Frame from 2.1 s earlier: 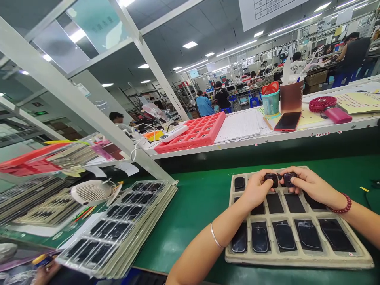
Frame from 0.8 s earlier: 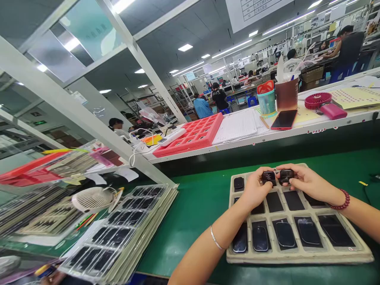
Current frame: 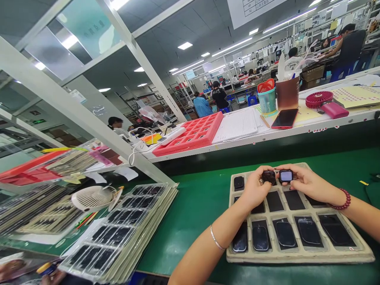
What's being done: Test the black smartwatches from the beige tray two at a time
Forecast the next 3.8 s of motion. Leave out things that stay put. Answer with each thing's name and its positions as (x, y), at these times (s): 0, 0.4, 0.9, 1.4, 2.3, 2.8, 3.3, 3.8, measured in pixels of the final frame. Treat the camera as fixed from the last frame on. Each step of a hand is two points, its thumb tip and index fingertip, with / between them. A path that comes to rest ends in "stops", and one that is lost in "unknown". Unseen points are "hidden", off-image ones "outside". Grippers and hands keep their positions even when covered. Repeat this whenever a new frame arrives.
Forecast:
black smartwatch: (269, 177) (269, 177) (269, 176) (270, 174) (272, 176) (272, 175) (270, 177) (272, 187)
black smartwatch: (286, 176) (287, 176) (286, 175) (285, 170) (284, 178) (285, 176) (287, 176) (290, 185)
left hand: (270, 184)/(275, 171) (271, 183)/(275, 171) (271, 184)/(274, 170) (273, 176)/(271, 162) (282, 183)/(274, 171) (281, 183)/(275, 171) (273, 183)/(275, 170) (278, 189)/(278, 189)
right hand: (290, 186)/(275, 171) (286, 181)/(275, 171) (289, 184)/(275, 170) (286, 174)/(278, 159) (284, 182)/(274, 173) (284, 182)/(275, 173) (289, 184)/(277, 172) (288, 191)/(286, 190)

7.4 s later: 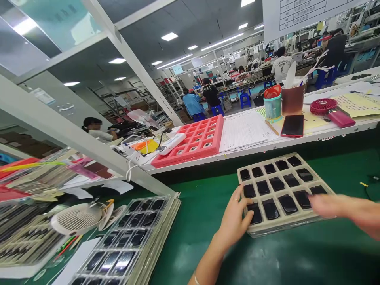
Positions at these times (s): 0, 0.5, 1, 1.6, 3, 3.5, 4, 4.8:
black smartwatch: (255, 214) (255, 214) (255, 214) (252, 215) (264, 170) (265, 173) stops
black smartwatch: (305, 175) (305, 175) (305, 175) (308, 169) (279, 163) (284, 164) stops
left hand: (251, 213)/(254, 205) (258, 226)/(255, 208) (259, 224)/(256, 207) (254, 220)/(253, 213) (267, 170)/(267, 158) (267, 163)/(269, 163) (272, 169)/(271, 164) (272, 169)/(272, 166)

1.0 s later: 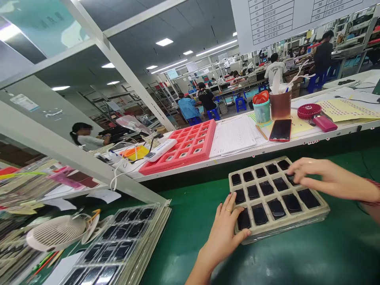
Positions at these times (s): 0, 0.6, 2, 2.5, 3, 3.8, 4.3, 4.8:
black smartwatch: (243, 219) (244, 220) (253, 169) (254, 172) stops
black smartwatch: (294, 178) (296, 172) (268, 167) stops
left hand: (248, 230)/(246, 212) (243, 227)/(243, 219) (256, 175)/(257, 162) (255, 167)/(258, 167) (261, 173)/(260, 168) (261, 174)/(261, 170) (262, 173)/(262, 171) (259, 176)/(259, 170)
right hand: (295, 180)/(296, 183) (292, 172)/(299, 172) (270, 166)/(262, 161) (269, 164)/(264, 165) (267, 168)/(263, 168) (267, 168)/(262, 169) (267, 168)/(264, 170) (269, 170)/(263, 166)

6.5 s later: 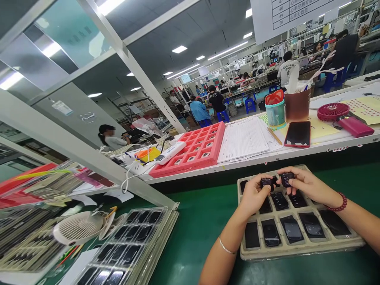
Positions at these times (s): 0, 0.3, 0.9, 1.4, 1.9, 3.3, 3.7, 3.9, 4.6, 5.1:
left hand: (274, 187)/(274, 179) (273, 188)/(275, 180) (273, 188)/(274, 180) (273, 190)/(272, 175) (274, 189)/(273, 176) (272, 188)/(272, 174) (272, 189)/(273, 174) (272, 187)/(268, 168) (279, 191)/(273, 171) (279, 191)/(273, 172)

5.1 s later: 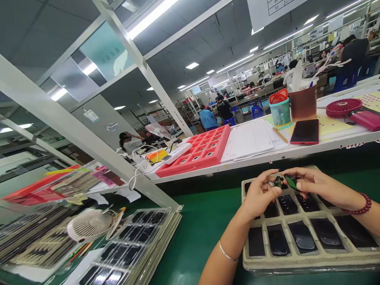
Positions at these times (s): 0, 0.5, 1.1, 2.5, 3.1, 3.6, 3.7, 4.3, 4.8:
black smartwatch: (277, 182) (278, 181) (271, 179) (257, 243) stops
black smartwatch: (278, 240) (278, 240) (278, 240) (277, 194) (278, 185) (276, 182) (276, 184) (277, 182) (278, 188)
black smartwatch: (302, 237) (302, 237) (302, 237) (304, 189) (302, 178) (297, 173) (297, 173) (295, 177) (302, 184)
left hand: (285, 190)/(278, 171) (285, 190)/(278, 172) (278, 186)/(274, 172) (284, 202)/(282, 192) (279, 184)/(279, 172) (278, 182)/(278, 172) (278, 183)/(278, 172) (283, 190)/(279, 172) (282, 183)/(282, 180)
right hand: (291, 185)/(279, 177) (291, 186)/(279, 177) (291, 184)/(281, 171) (299, 193)/(294, 185) (298, 176)/(291, 170) (300, 173)/(287, 162) (301, 173)/(288, 166) (294, 182)/(283, 170) (295, 180)/(287, 181)

